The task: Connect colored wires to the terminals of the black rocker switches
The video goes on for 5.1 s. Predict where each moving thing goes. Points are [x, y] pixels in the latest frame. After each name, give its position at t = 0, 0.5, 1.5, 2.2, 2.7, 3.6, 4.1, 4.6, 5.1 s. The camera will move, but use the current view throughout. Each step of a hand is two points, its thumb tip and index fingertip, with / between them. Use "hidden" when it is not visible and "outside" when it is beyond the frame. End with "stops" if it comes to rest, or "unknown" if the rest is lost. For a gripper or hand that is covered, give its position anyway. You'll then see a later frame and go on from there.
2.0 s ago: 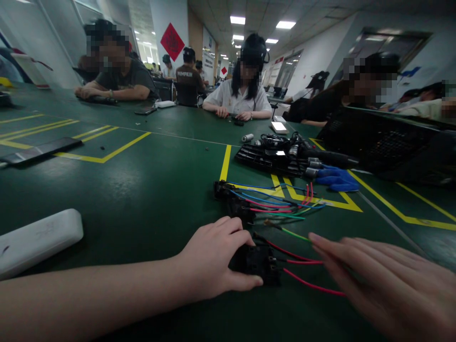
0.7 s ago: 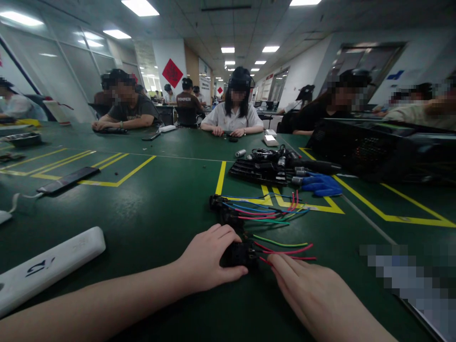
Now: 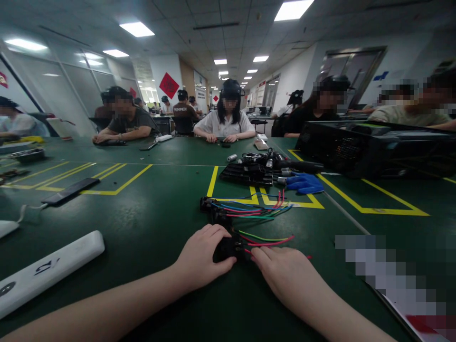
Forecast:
right hand: [260, 257]/[255, 263] [269, 257]/[257, 258] [268, 258]/[261, 264] [271, 258]/[260, 260] [269, 252]/[259, 252] [267, 252]/[258, 251] [272, 260]/[263, 264] [273, 252]/[260, 251] [273, 257]/[263, 260]

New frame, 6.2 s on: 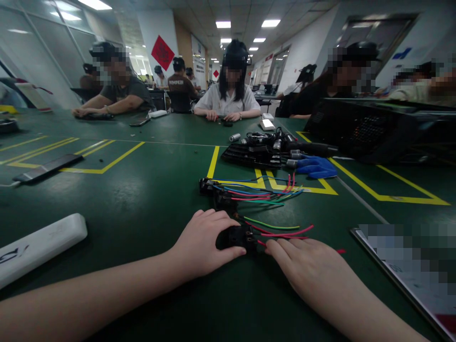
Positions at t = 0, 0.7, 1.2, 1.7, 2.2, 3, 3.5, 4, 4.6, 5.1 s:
right hand: [287, 249]/[273, 254] [294, 253]/[273, 251] [294, 245]/[275, 245] [294, 251]/[277, 254] [289, 243]/[274, 244] [294, 247]/[276, 249] [295, 246]/[275, 246] [297, 247]/[275, 245] [296, 255]/[272, 249] [290, 243]/[272, 242]

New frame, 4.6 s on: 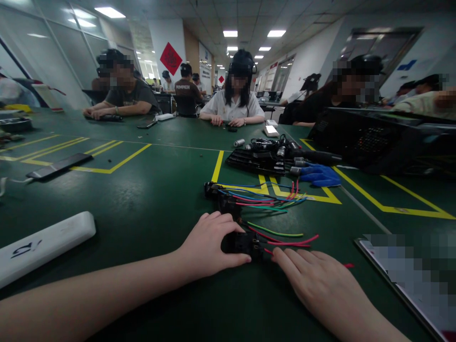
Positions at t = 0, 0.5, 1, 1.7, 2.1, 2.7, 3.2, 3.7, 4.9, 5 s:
red wire: [269, 252] [269, 247] [263, 253] [262, 253] [263, 257] [261, 251] [262, 258] [261, 251] [264, 255] [263, 256]
left hand: [249, 261]/[243, 240] [250, 260]/[243, 239] [250, 263]/[240, 241] [256, 271]/[246, 241] stops
right hand: [299, 262]/[275, 256] [294, 250]/[276, 248] [281, 255]/[269, 257] [272, 256]/[271, 259] [279, 256]/[267, 257] [281, 254]/[266, 249] [281, 261]/[264, 257] [282, 253]/[267, 249] [287, 258]/[268, 254] [285, 260]/[267, 258]

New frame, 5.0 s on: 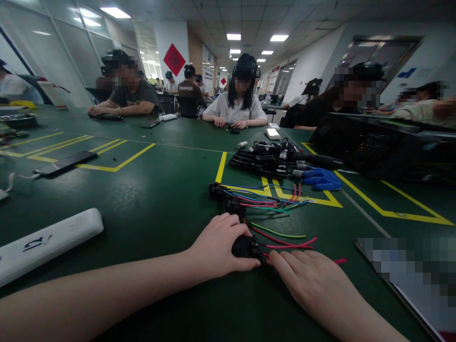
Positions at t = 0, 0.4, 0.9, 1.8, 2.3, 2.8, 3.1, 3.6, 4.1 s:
red wire: [266, 256] [268, 250] [269, 255] [276, 250] [276, 250] hidden hidden hidden hidden
left hand: [259, 268]/[248, 244] [259, 268]/[249, 244] [259, 268]/[249, 244] [259, 268]/[248, 243] [253, 274]/[248, 247] stops
right hand: [288, 260]/[271, 258] [290, 253]/[273, 249] [284, 259]/[274, 263] [283, 230]/[269, 222] [278, 230]/[265, 222] [278, 254]/[267, 258] [283, 260]/[270, 264] [287, 258]/[270, 261] [289, 259]/[270, 259]

